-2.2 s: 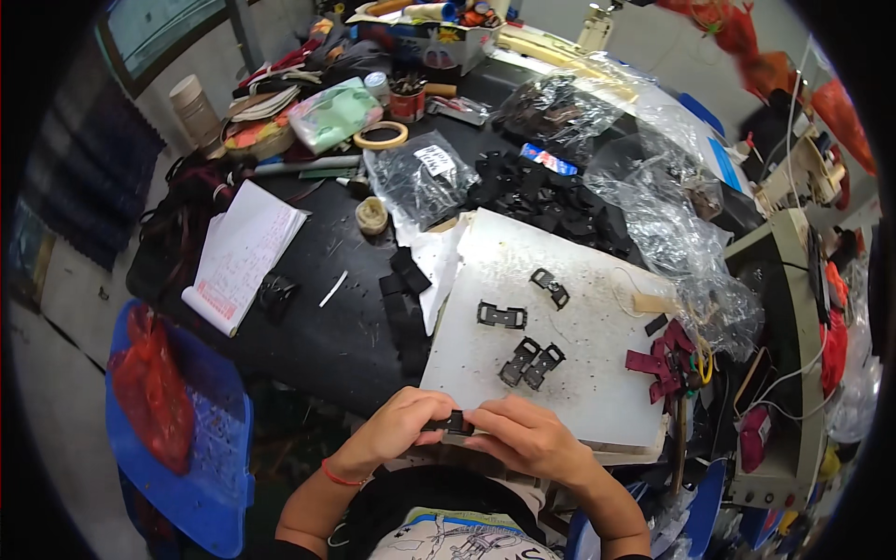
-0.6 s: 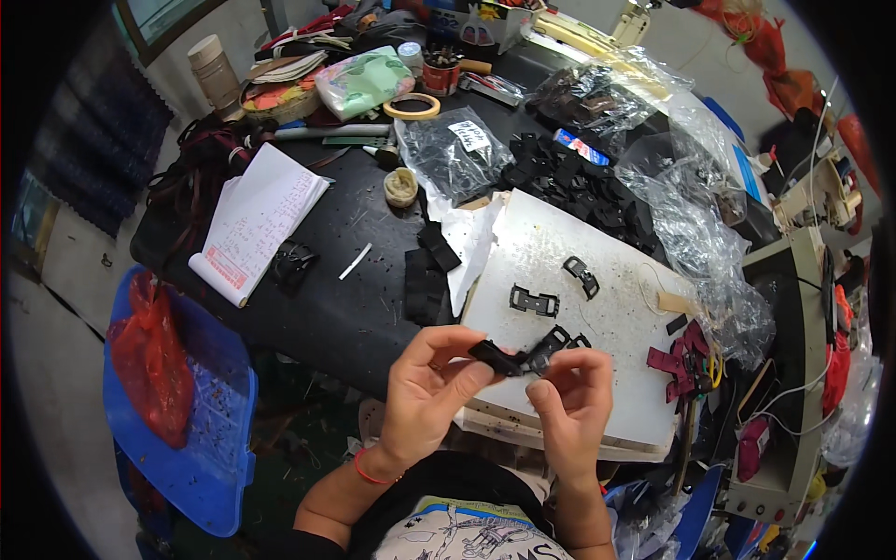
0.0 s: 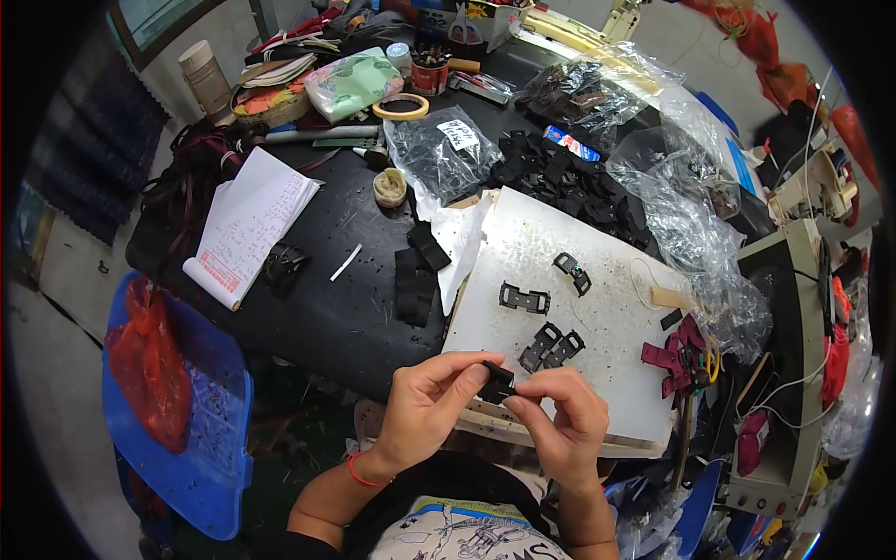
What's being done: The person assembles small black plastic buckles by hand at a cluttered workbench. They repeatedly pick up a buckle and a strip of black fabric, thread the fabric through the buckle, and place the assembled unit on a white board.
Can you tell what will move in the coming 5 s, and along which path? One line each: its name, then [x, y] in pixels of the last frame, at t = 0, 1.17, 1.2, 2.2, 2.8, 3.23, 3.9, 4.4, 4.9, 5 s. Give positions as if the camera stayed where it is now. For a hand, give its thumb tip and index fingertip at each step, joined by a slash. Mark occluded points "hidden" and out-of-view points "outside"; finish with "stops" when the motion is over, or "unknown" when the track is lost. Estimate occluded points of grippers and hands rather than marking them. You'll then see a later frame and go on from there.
black plastic buckle: [504, 389] [495, 386] [493, 385] hidden hidden hidden [493, 372] hidden hidden hidden
black plastic buckle: [571, 273] [571, 273] [571, 273] [571, 273] [571, 273] [571, 273] [571, 273] [571, 273] [496, 369] [496, 368]
black fabric strip: [494, 382] [489, 379] [489, 378] [479, 361] [480, 362] [482, 363] [486, 369] hidden hidden hidden
left hand: [480, 370]/[497, 356] [488, 409]/[494, 364] [487, 408]/[492, 364] [471, 374]/[475, 352] [473, 368]/[475, 363] [472, 394]/[477, 353] [461, 378]/[480, 352] [468, 350]/[468, 318] [506, 358]/[496, 367] [503, 356]/[496, 378]
right hand: [509, 400]/[524, 383] [502, 387]/[505, 372] [502, 386]/[507, 368] [505, 372]/[504, 353] [488, 362]/[489, 357] [504, 349]/[512, 357] [493, 364]/[501, 368] [567, 260]/[589, 240] [523, 366]/[522, 343] [518, 373]/[525, 351]

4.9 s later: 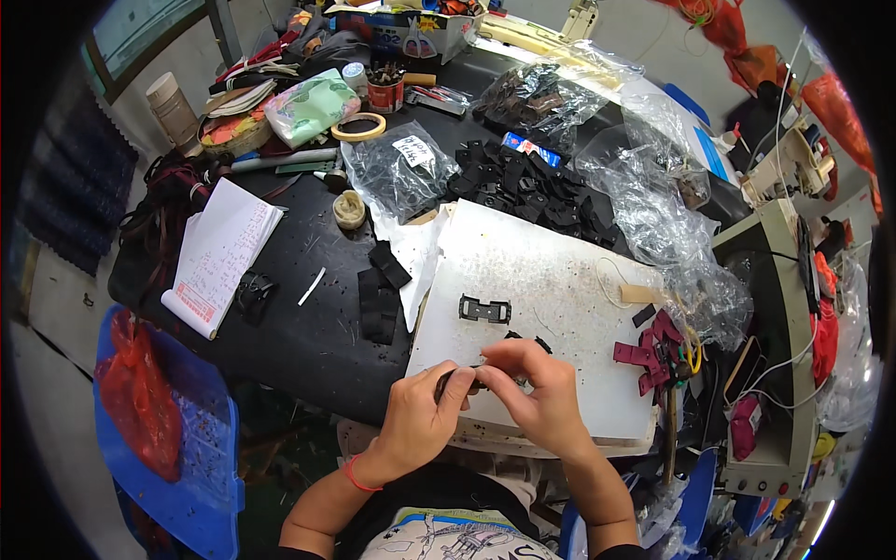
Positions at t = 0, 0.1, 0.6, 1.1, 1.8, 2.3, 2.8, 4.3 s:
black plastic buckle: [459, 382] [460, 382] [448, 387] [444, 388] [462, 372] [438, 379] [447, 374] [457, 385]
black fabric strip: [371, 309] [371, 309] [371, 309] [371, 309] [388, 323] [401, 334] [445, 368] [458, 381]
left hand: [469, 370]/[463, 380] [466, 368]/[464, 390] [456, 372]/[458, 401] [441, 391]/[444, 388] [391, 325]/[389, 299] [393, 326]/[391, 308] [424, 369]/[439, 354] [457, 402]/[456, 362]
right hand: [489, 376]/[486, 354] [485, 384]/[489, 362] [479, 398]/[480, 376] [462, 393]/[459, 374] [486, 389]/[490, 371] [448, 396]/[447, 378] [448, 385]/[462, 356] [468, 380]/[478, 363]

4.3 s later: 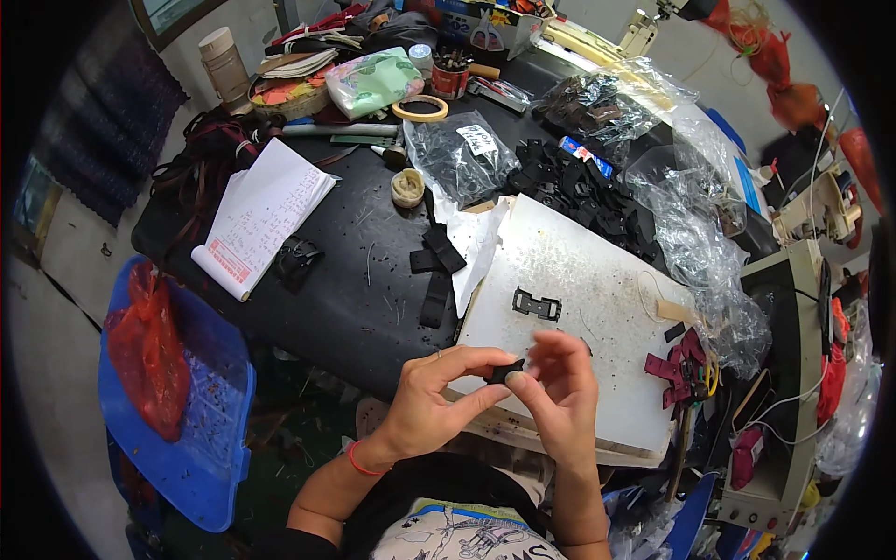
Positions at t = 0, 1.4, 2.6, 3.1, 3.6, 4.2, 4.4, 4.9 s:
black plastic buckle: [507, 374] hidden hidden [504, 377] [504, 354] hidden hidden hidden
black plastic buckle: [576, 353] [576, 353] [576, 353] [576, 353] [576, 356] [575, 358] [556, 372] [499, 385]
black plastic buckle: [558, 343] [558, 343] [558, 343] [558, 343] [556, 336] [554, 331] [546, 313] [546, 313]
left hand: [501, 392]/[505, 352] [493, 377]/[500, 374] [474, 370]/[488, 352] [476, 383]/[500, 364] [486, 362]/[490, 326] [552, 402]/[560, 353] [554, 383]/[544, 355] [491, 361]/[476, 392]
right hand: [514, 371]/[527, 355] [508, 370]/[505, 361] [503, 361]/[521, 374] [512, 379]/[520, 359] [528, 346]/[513, 326] [589, 358]/[594, 341] [576, 370]/[582, 357] [514, 410]/[526, 383]

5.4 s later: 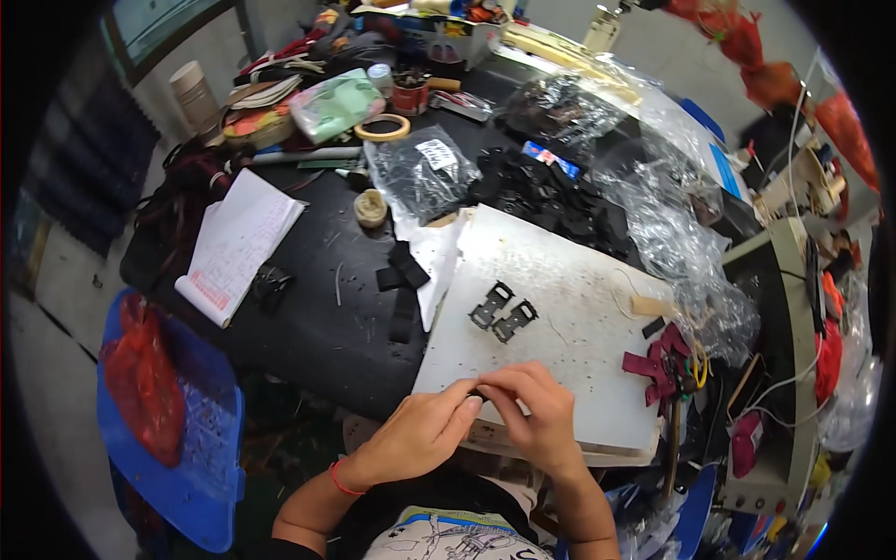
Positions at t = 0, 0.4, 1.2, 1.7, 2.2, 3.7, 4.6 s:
black plastic buckle: [476, 396] [453, 412] [555, 373] [475, 372] [484, 399] [482, 380] [488, 371]
black fabric strip: [407, 265] [407, 265] [391, 255] [469, 349] [442, 375] [479, 374] [484, 370]
left hand: [472, 399]/[474, 398] [446, 396]/[452, 409] [392, 260]/[385, 247] [449, 336]/[468, 332] [451, 359]/[436, 364] [465, 393]/[477, 372] [463, 385]/[469, 360]
right hand: [486, 390]/[491, 371] [475, 426]/[474, 402] [533, 392]/[547, 377] [480, 379]/[486, 367] [488, 403]/[492, 392] [478, 397]/[492, 369] [484, 390]/[501, 370]

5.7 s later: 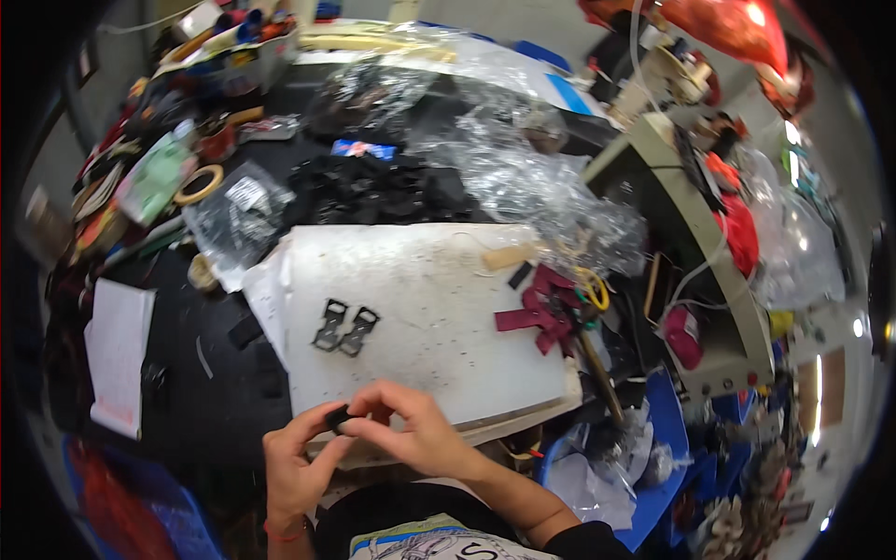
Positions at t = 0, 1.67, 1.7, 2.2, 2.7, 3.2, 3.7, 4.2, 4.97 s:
black fabric strip: [337, 417] [349, 425] [351, 426] [356, 422] [370, 413] [366, 415] [375, 419] [370, 427] [391, 339]
left hand: [346, 439]/[340, 405] [368, 440]/[366, 426] [369, 440]/[368, 425] [368, 426]/[360, 426] [364, 436]/[358, 407] [346, 429]/[350, 406] [352, 429]/[355, 398] [351, 442]/[347, 398] [278, 357]/[276, 327]
right hand: [352, 427]/[353, 407] [375, 433]/[358, 418] [375, 433]/[358, 420] [373, 420]/[361, 410] [383, 400]/[383, 392] [372, 409]/[377, 405] [394, 417]/[379, 377] [391, 411]/[370, 400] [572, 332]/[572, 312]

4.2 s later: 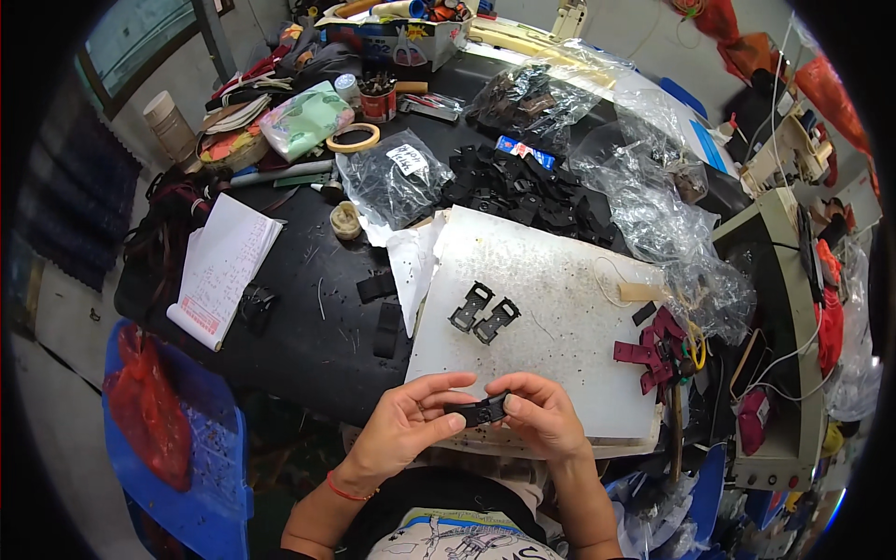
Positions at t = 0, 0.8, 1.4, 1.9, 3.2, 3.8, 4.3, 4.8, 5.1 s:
black fabric strip: [477, 410] [527, 331] [561, 271] stops
black plastic buckle: hidden hidden hidden hidden hidden [557, 234] [510, 315] [476, 361] [504, 345]
left hand: [461, 418]/[469, 376] [410, 319]/[416, 290] [483, 332]/[506, 306] [473, 328]/[499, 308] [508, 223]/[483, 173] [549, 251]/[531, 223] [499, 298]/[496, 306] [476, 339]/[467, 370] [505, 342]/[507, 333]
right hand: [508, 400]/[490, 384] [671, 378]/[676, 359] [567, 342]/[577, 315] [698, 296]/[710, 282] [558, 226]/[557, 199] [571, 228]/[564, 219] [526, 310]/[526, 297] [499, 384]/[507, 360] [499, 379]/[511, 359]

